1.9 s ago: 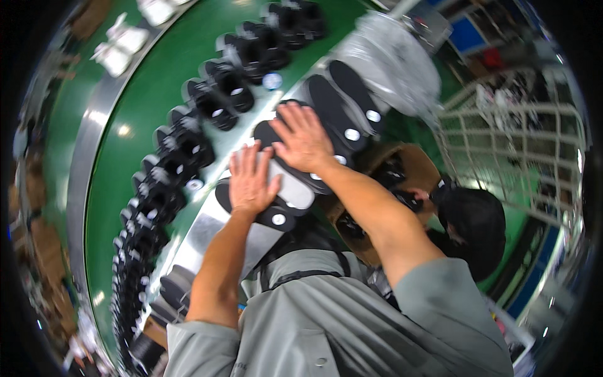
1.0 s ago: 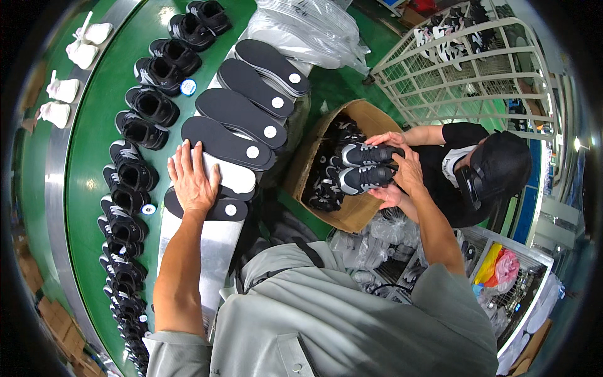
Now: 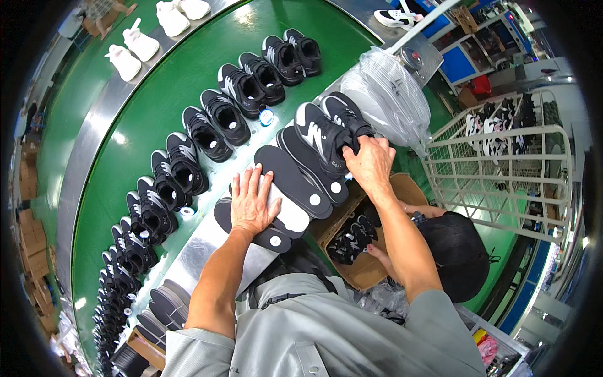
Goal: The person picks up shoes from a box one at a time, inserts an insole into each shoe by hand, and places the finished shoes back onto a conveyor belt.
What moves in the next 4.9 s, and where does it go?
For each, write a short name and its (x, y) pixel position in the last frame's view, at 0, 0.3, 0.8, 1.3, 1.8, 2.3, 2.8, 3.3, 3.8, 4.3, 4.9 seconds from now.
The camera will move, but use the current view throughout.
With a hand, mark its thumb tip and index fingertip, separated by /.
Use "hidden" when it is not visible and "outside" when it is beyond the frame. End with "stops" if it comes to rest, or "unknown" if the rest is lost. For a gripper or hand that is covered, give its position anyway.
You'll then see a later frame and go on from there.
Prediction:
pair of black and grey sneakers: (334, 127) (332, 128) (339, 20) (300, 43) (272, 70) stops
left hand: (277, 199)/(268, 173) (280, 200)/(272, 173) (285, 203)/(277, 177) (287, 215)/(275, 186) (279, 228)/(264, 201) (280, 224)/(263, 196) (280, 226)/(265, 200) (251, 240)/(239, 215) (242, 236)/(230, 211) (249, 227)/(238, 204) unknown
right hand: (347, 149)/(359, 146) (346, 147)/(352, 143) (353, 25)/(359, 25) (320, 44)/(326, 41) (269, 199)/(254, 182) (272, 193)/(258, 176) (272, 197)/(258, 181) (245, 221)/(231, 201) (269, 318)/(266, 314) (289, 321)/(290, 316) (403, 288)/(409, 280)

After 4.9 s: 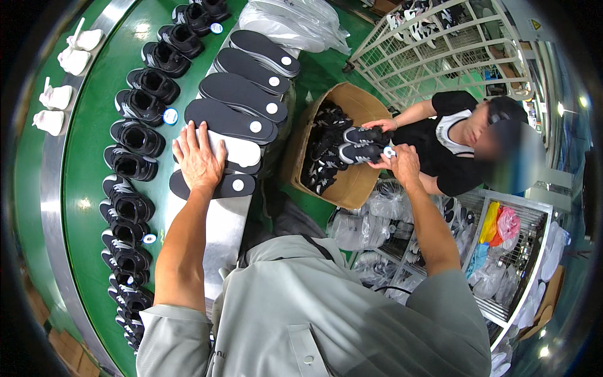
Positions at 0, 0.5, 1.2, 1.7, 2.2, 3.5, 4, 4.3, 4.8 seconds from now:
pair of black and grey sneakers: (365, 145) (382, 142) (344, 98) (235, 85) (242, 80) outside outside outside outside
right hand: (391, 158)/(393, 150) (402, 147)/(400, 135) (387, 104)/(381, 93) (270, 84)/(274, 77) (277, 66)/(273, 49) outside outside outside (230, 99)/(232, 75)

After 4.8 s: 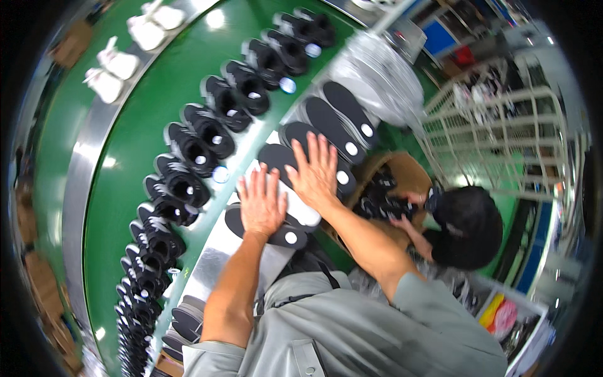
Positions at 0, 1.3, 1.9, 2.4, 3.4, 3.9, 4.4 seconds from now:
pair of black and grey sneakers: (394, 207) (401, 204) (371, 144) (342, 106) (351, 105) (341, 105) (355, 4)
left hand: (283, 194)/(273, 171) (282, 185)/(274, 161) (287, 183)/(277, 159) (291, 183)/(281, 160) (290, 180)/(282, 156) (294, 180)/(285, 156) (298, 185)/(289, 162)
right hand: (289, 167)/(297, 141) (419, 217)/(418, 206) (402, 164)/(400, 150) (361, 123)/(372, 117) (398, 121)/(398, 114) (361, 118)/(371, 117) (367, 9)/(372, 8)

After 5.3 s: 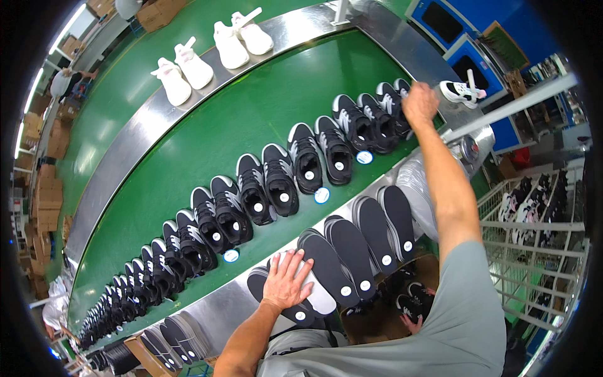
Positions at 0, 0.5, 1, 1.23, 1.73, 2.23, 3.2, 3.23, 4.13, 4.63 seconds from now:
pair of black and grey sneakers: hidden (436, 316) (436, 316) (436, 316) (432, 330) (428, 332) (315, 302) (302, 300) (258, 287) (260, 284)
left hand: (310, 286)/(311, 264) (307, 271)/(307, 248) (312, 256)/(312, 235) (313, 254)/(314, 233) (310, 253)/(310, 233) (310, 250)/(311, 229) (255, 282)/(263, 264) (243, 288)/(254, 272) (235, 315)/(223, 292) (249, 309)/(231, 286)
right hand: (409, 96)/(413, 89) (318, 284)/(328, 266) (384, 348)/(383, 347) (443, 354)/(445, 351) (447, 346)/(456, 336) (441, 349)/(449, 340) (344, 337)/(353, 335) (333, 334)/(341, 332) (281, 307)/(290, 289) (282, 304)/(283, 291)

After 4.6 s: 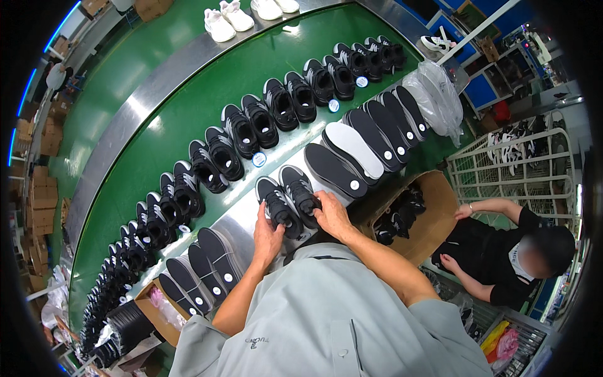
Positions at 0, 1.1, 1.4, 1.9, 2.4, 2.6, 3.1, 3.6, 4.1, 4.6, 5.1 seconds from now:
pair of black and grey sneakers: (289, 200) (294, 194) (298, 196) (306, 201) (292, 195) (291, 190) (280, 200) (277, 198) (279, 196) (290, 198) (288, 197)
left hand: (281, 226)/(261, 201) (307, 218)/(310, 192) (301, 210)/(310, 189) (317, 233)/(325, 224) (308, 229)/(306, 204) (311, 220)/(306, 203) (298, 238)/(291, 216) (297, 238)/(291, 217) (305, 224)/(295, 210) (342, 223)/(338, 208) (382, 233)/(376, 222)
right hand: (317, 211)/(316, 196) (358, 259)/(360, 259) (357, 271)/(358, 270) (372, 273)/(373, 271) (374, 265)/(375, 263) (368, 264)/(370, 262) (366, 262)/(366, 263) (370, 239)/(370, 239) (367, 233)/(367, 234) (416, 229)/(415, 228) (448, 227)/(448, 217)

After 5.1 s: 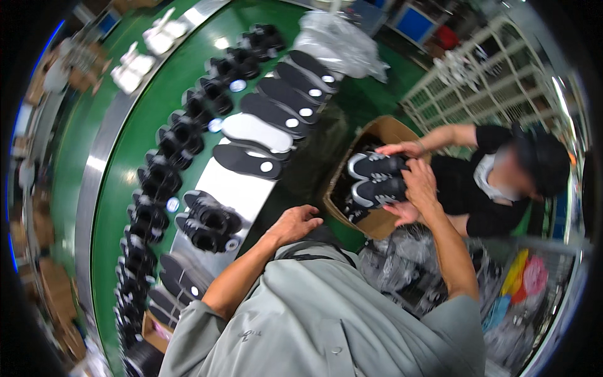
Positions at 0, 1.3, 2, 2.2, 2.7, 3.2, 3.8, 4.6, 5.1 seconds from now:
pair of black and grey sneakers: (207, 221) (207, 211) (206, 224) (200, 223) (206, 220) (207, 220) (216, 197) (214, 195) (221, 191)
pair of black and grey sneakers: (379, 179) (250, 185) (258, 202) (241, 205) (259, 120) (264, 128) stops
left hand: (320, 222)/(314, 211) (226, 227)/(210, 206) (215, 233)/(204, 214) (216, 234)/(204, 212) (216, 231)/(205, 210) (221, 231)/(202, 217) (224, 215)/(204, 200) (223, 215)/(205, 198) (234, 197)/(225, 177)
right hand: (406, 185)/(402, 174) (275, 189)/(276, 183) (279, 206)/(282, 199) (267, 207)/(269, 199) (281, 125)/(286, 119) (276, 137)/(285, 130) (265, 199)/(258, 182) (278, 209)/(273, 197) (291, 189)/(291, 187)

